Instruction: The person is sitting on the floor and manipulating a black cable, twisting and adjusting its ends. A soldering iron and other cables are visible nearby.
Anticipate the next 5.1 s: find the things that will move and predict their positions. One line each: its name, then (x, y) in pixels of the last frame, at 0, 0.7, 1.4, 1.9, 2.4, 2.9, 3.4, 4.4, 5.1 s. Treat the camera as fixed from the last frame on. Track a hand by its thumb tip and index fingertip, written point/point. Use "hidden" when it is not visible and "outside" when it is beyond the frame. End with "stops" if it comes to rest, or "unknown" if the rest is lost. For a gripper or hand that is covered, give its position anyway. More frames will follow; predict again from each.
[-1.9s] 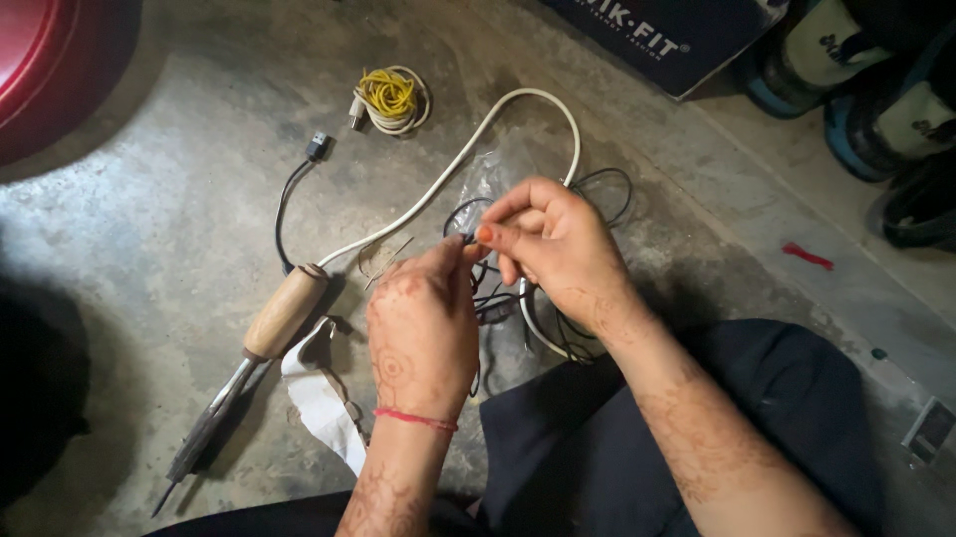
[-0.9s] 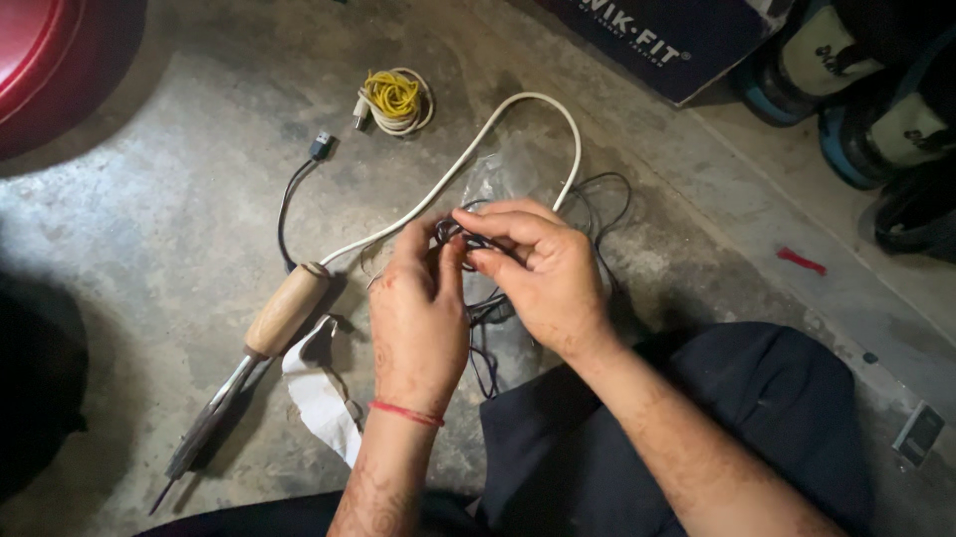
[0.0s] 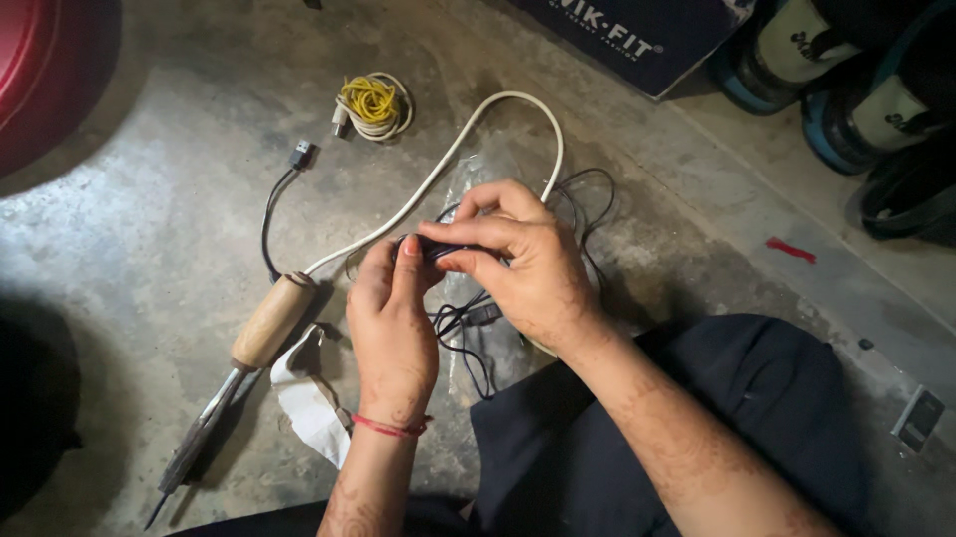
thin tangled black cable: (441, 249) (448, 231) (466, 242) (464, 231) (466, 236) (462, 243) (466, 244) (458, 229) (464, 238)
left hand: (410, 239)/(433, 244) (425, 238)/(403, 189) (458, 271)/(458, 217) (448, 266)/(449, 212) (444, 265)/(449, 235) (472, 256)/(457, 251) (441, 238)/(461, 287) (451, 251)/(444, 239) (441, 255)/(432, 243)
right hand: (455, 263)/(430, 226) (468, 235)/(454, 217) (472, 243)/(461, 234) (468, 236)/(460, 219) (478, 248)/(452, 218) (485, 238)/(465, 219) (472, 251)/(466, 231) (472, 236)/(462, 202) (468, 246)/(455, 215)

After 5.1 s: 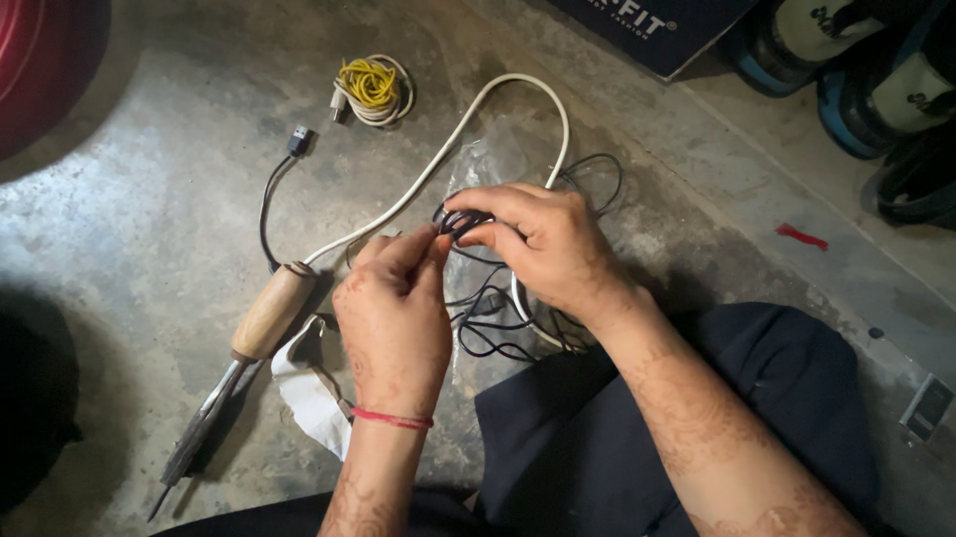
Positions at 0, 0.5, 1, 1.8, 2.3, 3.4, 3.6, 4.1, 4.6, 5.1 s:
thin tangled black cable: (465, 224) (464, 222) (454, 230) (477, 248) (515, 267) (462, 232) (473, 261) (505, 255) (468, 224) (463, 217)
left hand: (441, 241)/(432, 229) (442, 238)/(435, 225) (433, 231)/(430, 228) (472, 258)/(464, 253) (513, 280)/(497, 262) (441, 228)/(431, 227) (458, 235)/(448, 229) (497, 270)/(476, 242) (442, 229)/(446, 233) (445, 234)/(446, 229)
right hand: (469, 232)/(455, 200) (470, 233)/(466, 202) (469, 237)/(447, 207) (491, 253)/(479, 243) (527, 277)/(528, 308) (462, 238)/(460, 225) (481, 215)/(471, 245) (495, 226)/(506, 266) (468, 240)/(445, 198) (468, 228)/(453, 204)

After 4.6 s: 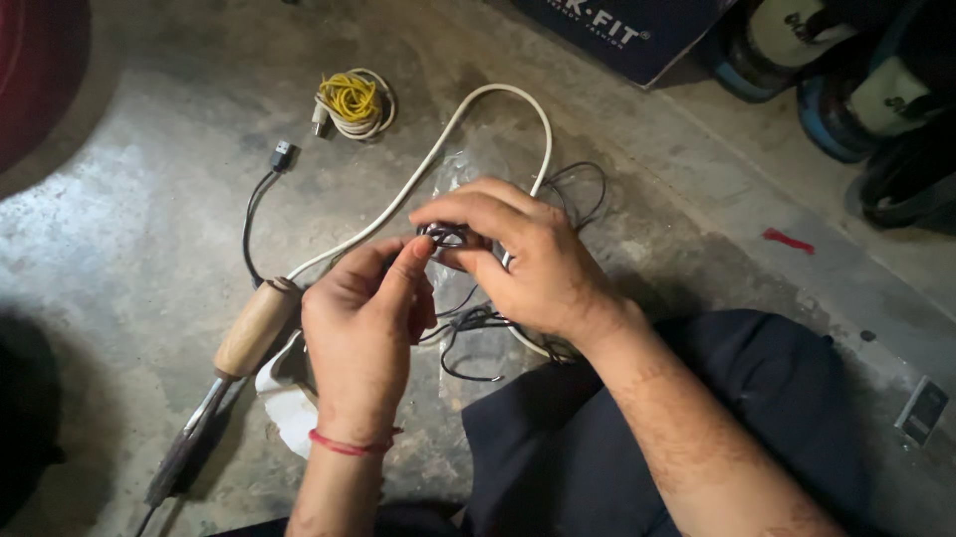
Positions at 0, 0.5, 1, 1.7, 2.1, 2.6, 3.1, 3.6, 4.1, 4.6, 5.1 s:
thin tangled black cable: (447, 236) (441, 228) (446, 260) (453, 248) (447, 251) (423, 225) (407, 239) (400, 235) (410, 232) (380, 250) (375, 251)
left hand: (420, 242)/(426, 245) (424, 247)/(426, 241) (445, 273)/(427, 244) (438, 269)/(427, 263) (436, 269)/(424, 259) (416, 252)/(402, 247) (397, 239)/(385, 231) (391, 239)/(379, 228) (395, 242)/(386, 227) (405, 235)/(418, 223) (397, 237)/(411, 250)
right hand: (447, 252)/(420, 212) (447, 239)/(431, 216) (461, 259)/(450, 245) (452, 259)/(434, 241) (448, 257)/(433, 238) (449, 232)/(439, 215) (441, 259)/(400, 208) (409, 276)/(392, 205) (433, 264)/(429, 248) (428, 277)/(430, 275) (414, 277)/(399, 260)

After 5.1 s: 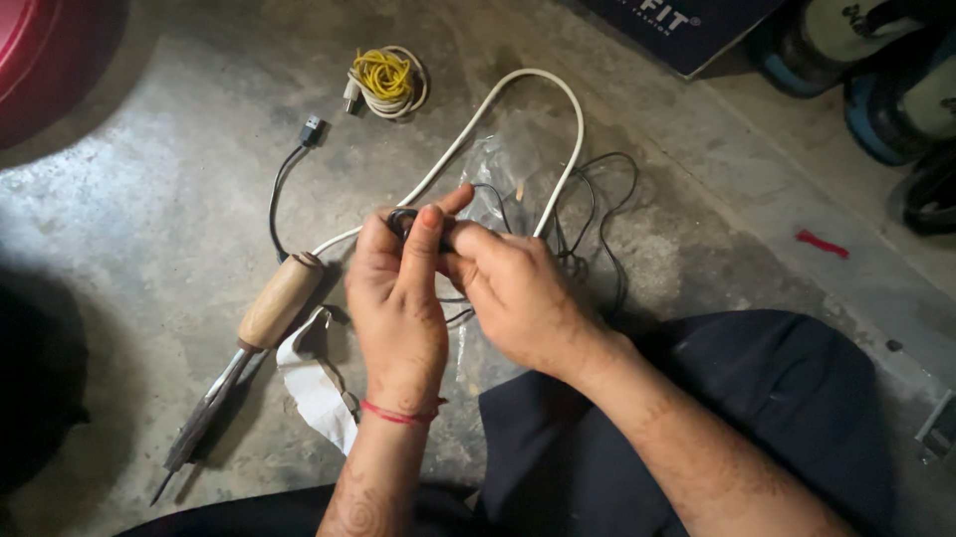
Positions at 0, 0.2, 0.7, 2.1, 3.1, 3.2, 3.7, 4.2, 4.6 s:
thin tangled black cable: (406, 224) (418, 220) (421, 223) (417, 224) (471, 222) (472, 224) (479, 221) (483, 215) (488, 212)
left hand: (430, 211)/(442, 225) (443, 216)/(457, 213) (446, 212)/(464, 201) (444, 225)/(432, 210) (440, 212)/(422, 200) (441, 214)/(425, 203) (449, 243)/(458, 192) (461, 237)/(462, 198) (475, 234)/(460, 200)
right hand: (446, 254)/(430, 235) (456, 257)/(423, 248) (471, 248)/(469, 271) (465, 251)/(456, 244) (465, 229)/(468, 203) (465, 229)/(471, 210) (478, 225)/(476, 203) (485, 221)/(488, 196) (494, 222)/(482, 197)

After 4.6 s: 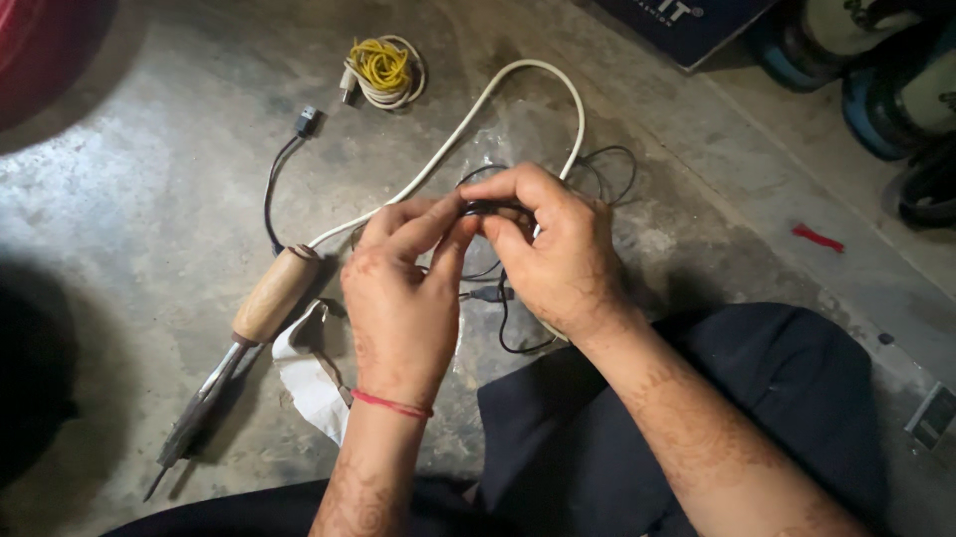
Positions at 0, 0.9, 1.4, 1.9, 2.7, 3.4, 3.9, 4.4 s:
thin tangled black cable: (484, 207) (468, 215) (476, 215) (462, 213) (472, 204) (477, 213) stops
left hand: (472, 229)/(457, 195) (477, 238)/(438, 179) (457, 221)/(445, 200) (398, 220)/(378, 205) (439, 212)/(442, 189) (444, 218)/(432, 190) (435, 221)/(433, 200) (453, 220)/(448, 202)
right hand: (490, 217)/(478, 192) (492, 205)/(488, 197) (491, 205)/(491, 200) (490, 206)/(495, 199) (494, 206)/(485, 189) (480, 224)/(466, 184) (469, 235)/(462, 197) (480, 223)/(471, 202)

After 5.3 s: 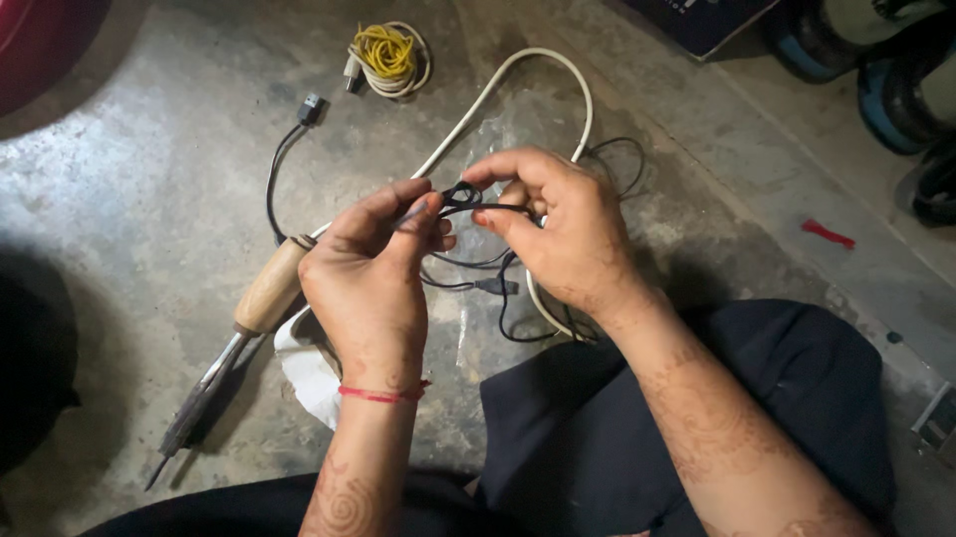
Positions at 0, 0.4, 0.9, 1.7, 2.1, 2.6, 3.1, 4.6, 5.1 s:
thin tangled black cable: (465, 198) (466, 202) (542, 214) (541, 180) (519, 181) (503, 189) (484, 208) (487, 171) (477, 180)
left hand: (431, 200)/(422, 183) (440, 211)/(433, 188) (508, 237)/(514, 205) (515, 209)/(506, 169) (501, 206)/(489, 171) (470, 214)/(464, 192) (449, 218)/(440, 202) (429, 184)/(428, 160) (451, 189)/(443, 176)
right hand: (479, 220)/(474, 181) (487, 201)/(478, 182) (554, 187)/(550, 164) (537, 194)/(517, 174) (532, 203)/(512, 175) (520, 173)/(508, 156) (512, 197)/(498, 179) (491, 190)/(473, 134) (495, 188)/(482, 167)

